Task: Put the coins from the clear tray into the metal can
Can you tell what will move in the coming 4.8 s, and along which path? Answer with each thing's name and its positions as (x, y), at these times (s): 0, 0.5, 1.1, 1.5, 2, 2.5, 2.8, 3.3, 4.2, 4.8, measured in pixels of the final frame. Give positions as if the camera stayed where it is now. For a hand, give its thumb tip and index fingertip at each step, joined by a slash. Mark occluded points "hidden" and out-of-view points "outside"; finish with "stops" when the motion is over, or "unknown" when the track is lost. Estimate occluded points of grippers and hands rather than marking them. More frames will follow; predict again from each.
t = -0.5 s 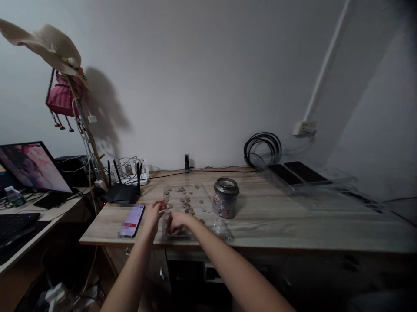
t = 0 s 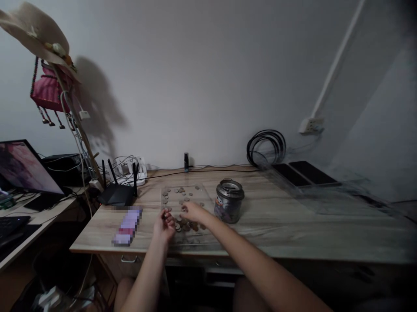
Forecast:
handful of coins: (166, 220) (151, 219) (154, 221) (160, 221) (167, 221) (170, 221) (171, 222) (170, 224) (156, 222) (184, 223)
left hand: (166, 210)/(165, 210) (154, 212)/(152, 206) (158, 215)/(157, 209) (173, 215)/(172, 215) (173, 212)/(172, 210) (175, 213)/(175, 211) (176, 215)/(177, 213) (172, 214)/(171, 215) (157, 216)/(156, 210) (184, 216)/(187, 212)

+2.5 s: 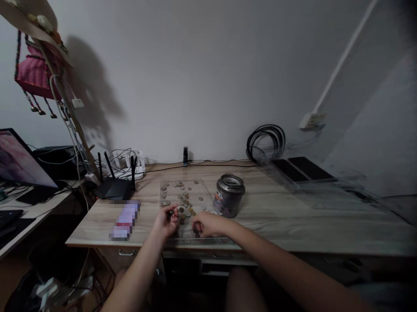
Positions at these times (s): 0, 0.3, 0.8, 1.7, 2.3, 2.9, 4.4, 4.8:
handful of coins: (169, 216) (171, 217) (170, 219) (156, 217) (184, 218) (194, 212) (182, 218) (186, 217)
left hand: (175, 208)/(175, 206) (176, 209)/(177, 207) (171, 209)/(171, 210) (157, 211)/(155, 205) (185, 211)/(187, 207) (195, 206)/(196, 217) (186, 212)/(188, 207) (189, 209)/(189, 204)
right hand: (203, 238)/(194, 233) (204, 238)/(199, 239) (195, 213)/(190, 212) (175, 240)/(172, 239) (197, 199)/(195, 199) (215, 189)/(211, 186) (225, 178)/(222, 179) (219, 184)/(215, 184)

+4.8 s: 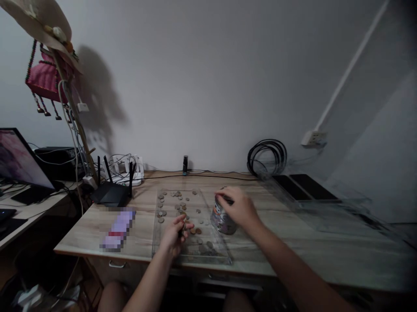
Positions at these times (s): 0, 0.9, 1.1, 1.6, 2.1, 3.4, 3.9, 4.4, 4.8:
left hand: (184, 221)/(185, 215) (182, 222)/(186, 219) (178, 218)/(185, 217) (183, 221)/(189, 220) (185, 225)/(189, 220) (179, 218)/(188, 218) (177, 217)/(187, 218) (174, 216)/(185, 217) (172, 215)/(183, 215)
right hand: (216, 197)/(212, 196) (228, 192)/(226, 193) (203, 210)/(199, 209) (191, 229)/(188, 229) (229, 191)/(230, 194) (212, 202)/(207, 198) (215, 195)/(213, 197) (223, 192)/(221, 192) (189, 221)/(183, 221)

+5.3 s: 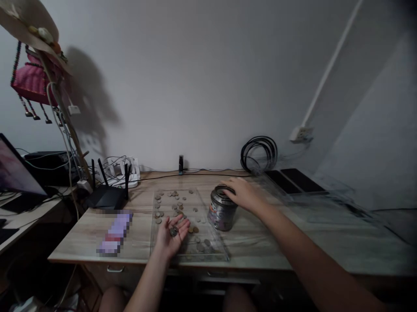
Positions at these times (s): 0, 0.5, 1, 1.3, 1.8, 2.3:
right hand: (222, 191)/(217, 188) (186, 225)/(181, 226) (220, 190)/(218, 187) (175, 240)/(169, 235) (198, 212)/(194, 214) (221, 189)/(217, 188)

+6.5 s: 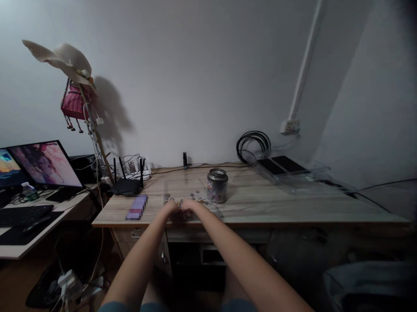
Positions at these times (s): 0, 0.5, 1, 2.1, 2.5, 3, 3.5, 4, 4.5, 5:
handful of silver coins: hidden hidden hidden (156, 201) (169, 200) (154, 204) (156, 206) (165, 205) (187, 196) (187, 201)

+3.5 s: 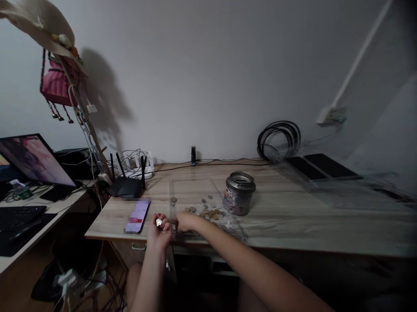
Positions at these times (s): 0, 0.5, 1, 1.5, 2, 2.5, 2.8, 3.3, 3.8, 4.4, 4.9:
handful of silver coins: (160, 223) (170, 221) (199, 209) (199, 216) (202, 213) (197, 215) (195, 216) hidden hidden hidden (195, 189)
left hand: (161, 214)/(158, 217) (169, 215)/(170, 209) (200, 202)/(204, 209) (200, 202)/(205, 211) (204, 205)/(208, 211) (196, 201)/(202, 213) (197, 208)/(204, 208) (202, 181)/(205, 179) (200, 175)/(204, 179) (203, 178)/(206, 187) (196, 178)/(204, 186)
right hand: (181, 232)/(178, 234) (193, 200)/(191, 199) (243, 176)/(239, 177) (216, 191)/(211, 193) (242, 176)/(240, 178) (199, 210)/(195, 211) (234, 178)/(231, 180) (218, 170)/(213, 171) (199, 181)/(195, 183) (227, 170)/(224, 173) (219, 173)/(215, 174)

